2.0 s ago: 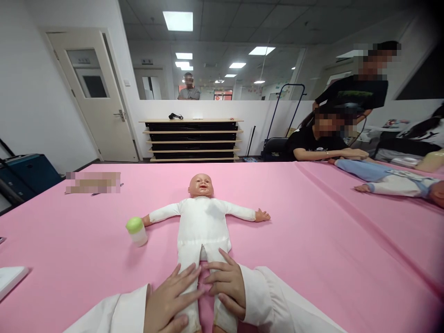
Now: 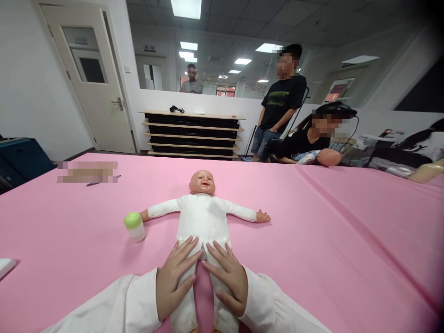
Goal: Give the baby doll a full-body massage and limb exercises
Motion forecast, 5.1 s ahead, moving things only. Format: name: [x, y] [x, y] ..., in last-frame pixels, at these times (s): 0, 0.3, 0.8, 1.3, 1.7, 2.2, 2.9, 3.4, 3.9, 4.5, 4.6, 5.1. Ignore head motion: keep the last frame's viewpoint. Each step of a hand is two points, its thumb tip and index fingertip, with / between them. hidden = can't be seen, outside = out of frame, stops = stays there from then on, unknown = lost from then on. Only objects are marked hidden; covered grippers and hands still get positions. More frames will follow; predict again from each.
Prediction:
left hand: [196, 273]/[202, 248] [194, 270]/[202, 247] [195, 273]/[202, 248] [202, 324]/[217, 308] [179, 289]/[194, 290] [188, 258]/[191, 234] [195, 319]/[210, 319] [189, 264]/[196, 245] [189, 257]/[192, 234] [199, 290]/[210, 272] [198, 304]/[212, 296] [193, 325]/[210, 332]
right hand: [214, 295]/[202, 262] [208, 331]/[193, 303] [222, 311]/[207, 279] [217, 283]/[207, 254] [215, 310]/[200, 280] outside/[200, 331] [219, 282]/[210, 250] [214, 306]/[202, 288] outside/[199, 326] [219, 275]/[209, 251] [220, 272]/[212, 245] [215, 289]/[204, 260]

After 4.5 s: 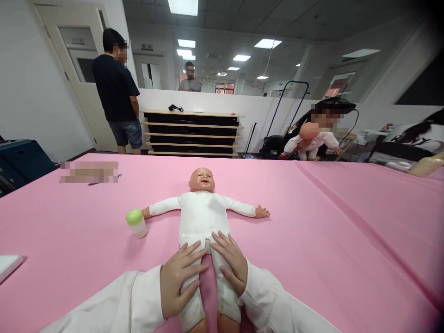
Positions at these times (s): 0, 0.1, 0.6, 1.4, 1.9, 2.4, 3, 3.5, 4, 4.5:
left hand: [200, 282]/[210, 265] [199, 295]/[213, 288] [195, 314]/[211, 320] [181, 244]/[184, 227] [199, 280]/[211, 262] [202, 325]/[214, 326] [205, 314]/[214, 315] [191, 300]/[204, 300] [195, 263]/[203, 244] [199, 328]/[213, 318]
right hand: [219, 268]/[209, 245] [220, 265]/[212, 240] [216, 281]/[204, 254] [218, 329]/[200, 316] [221, 317]/[205, 309] [232, 254]/[234, 227] [212, 299]/[198, 270] outside/[202, 323] outside outside

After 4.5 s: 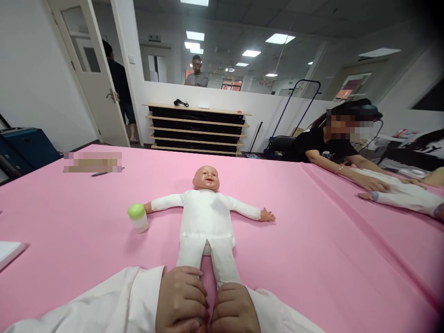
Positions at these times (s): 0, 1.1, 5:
left hand: [199, 330]/[213, 321] [203, 322]/[214, 317] [186, 195]/[174, 178]
right hand: outside [225, 269]/[213, 266] [233, 196]/[233, 188]

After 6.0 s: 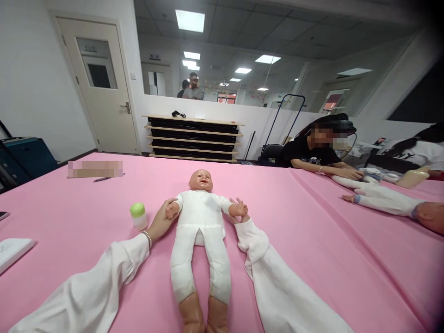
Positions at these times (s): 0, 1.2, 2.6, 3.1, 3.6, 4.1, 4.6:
left hand: [178, 207]/[177, 196] [184, 185]/[183, 178] [176, 223]/[181, 218] [179, 209]/[182, 201] [184, 186]/[178, 175] [185, 186]/[186, 178] [184, 187]/[183, 176]
right hand: [227, 203]/[230, 195] [219, 186]/[219, 180] [225, 223]/[221, 216] [221, 209]/[223, 196] [223, 188]/[227, 178] [221, 188]/[220, 180] [222, 190]/[227, 180]

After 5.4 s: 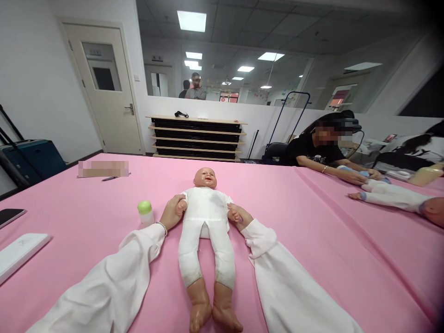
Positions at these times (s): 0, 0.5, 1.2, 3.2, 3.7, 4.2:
left hand: [182, 207]/[186, 198] [182, 212]/[186, 202] [189, 184]/[188, 177] [184, 197]/[179, 188] unknown

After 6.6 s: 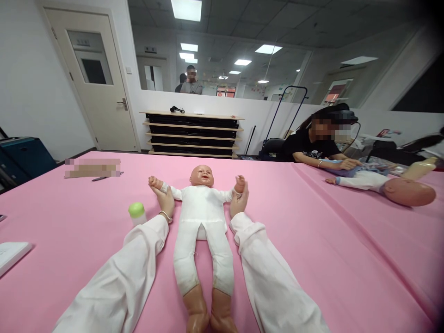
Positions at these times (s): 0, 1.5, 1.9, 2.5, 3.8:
right hand: [236, 191]/[243, 181] [241, 190]/[247, 184] [235, 191]/[244, 180] [211, 198]/[203, 191] [233, 192]/[241, 181]

